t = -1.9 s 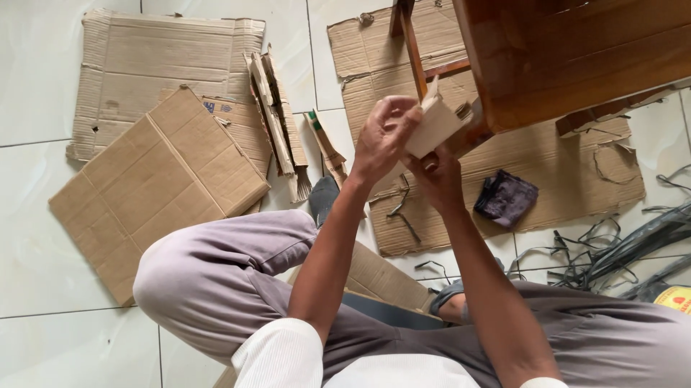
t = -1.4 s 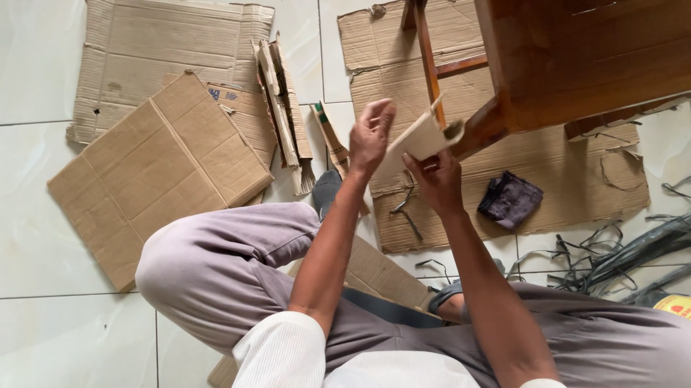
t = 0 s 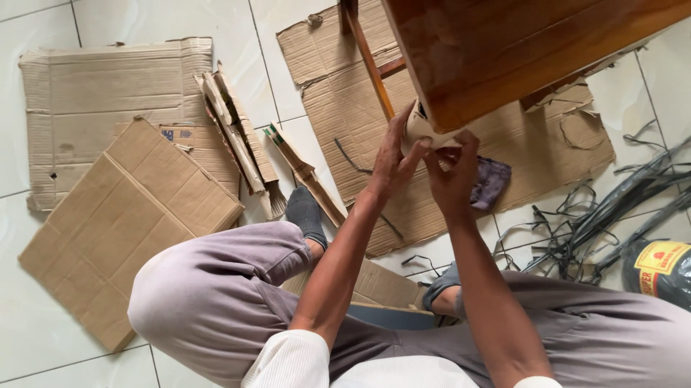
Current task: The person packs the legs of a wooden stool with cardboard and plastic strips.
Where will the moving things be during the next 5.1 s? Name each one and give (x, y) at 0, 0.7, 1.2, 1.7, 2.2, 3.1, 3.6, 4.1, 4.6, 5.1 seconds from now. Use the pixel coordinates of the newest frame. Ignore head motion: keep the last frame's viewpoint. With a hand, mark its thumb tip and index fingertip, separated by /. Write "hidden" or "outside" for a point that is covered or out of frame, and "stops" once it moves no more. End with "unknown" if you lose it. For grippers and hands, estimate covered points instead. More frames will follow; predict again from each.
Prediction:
small folded cardboard piece: (425, 131) (417, 131) (415, 134) (422, 132) (415, 132) (423, 126) (426, 127) (419, 130) (420, 132) (415, 150)
short black plastic strip: (365, 171) (365, 171) (365, 171) (365, 171) (365, 171) (365, 171) (387, 194) (473, 168) (402, 110) (403, 104)
left hand: (430, 142)/(413, 103) (431, 142)/(410, 116) (438, 142)/(407, 114) (461, 136)/(426, 90) (454, 147)/(444, 105) (463, 136)/(448, 94) (465, 140)/(451, 96) (458, 142)/(443, 97) (458, 149)/(435, 88) (400, 101)/(423, 89)
right hand: (425, 151)/(452, 132) (412, 149)/(451, 119) (436, 144)/(449, 122) (412, 152)/(436, 124) (403, 146)/(428, 116) (396, 179)/(410, 161) (386, 202)/(387, 194) (481, 159)/(479, 162) (450, 142)/(451, 123) (412, 136)/(447, 102)

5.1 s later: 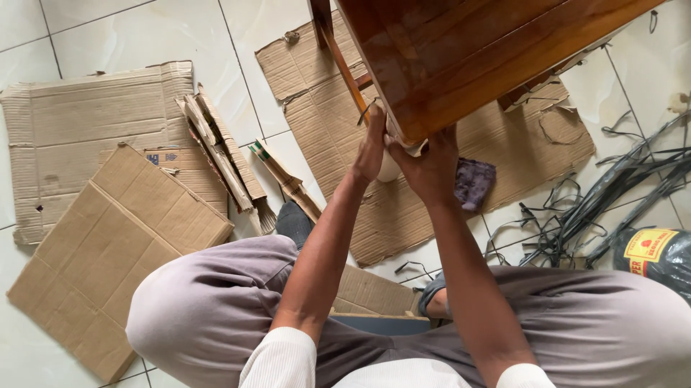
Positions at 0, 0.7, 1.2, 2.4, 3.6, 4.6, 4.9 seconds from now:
small folded cardboard piece: (392, 153) (399, 151) (398, 146) (391, 141) (386, 134) stops
short black plastic strip: (366, 111) (371, 136) (348, 168) (403, 153) (387, 140) stops
left hand: (373, 108)/(397, 95) (373, 129)/(377, 125) (380, 143)/(383, 140) (397, 164)/(398, 166) (385, 162)/(386, 157) (388, 148)/(392, 152) (383, 150)/(389, 154)
right hand: (386, 140)/(415, 106) (384, 141)/(408, 111) (392, 146)/(417, 144) (397, 185)/(395, 184) (395, 155)/(397, 150) (400, 160)/(402, 156) (398, 156)/(400, 159)

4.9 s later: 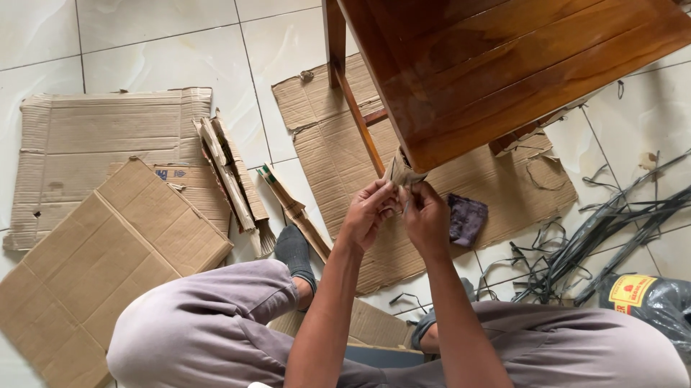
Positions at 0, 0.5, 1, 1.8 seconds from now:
left hand: (388, 184)/(393, 188) (388, 197)/(393, 186) (378, 182)/(376, 195) (384, 142)/(372, 151)

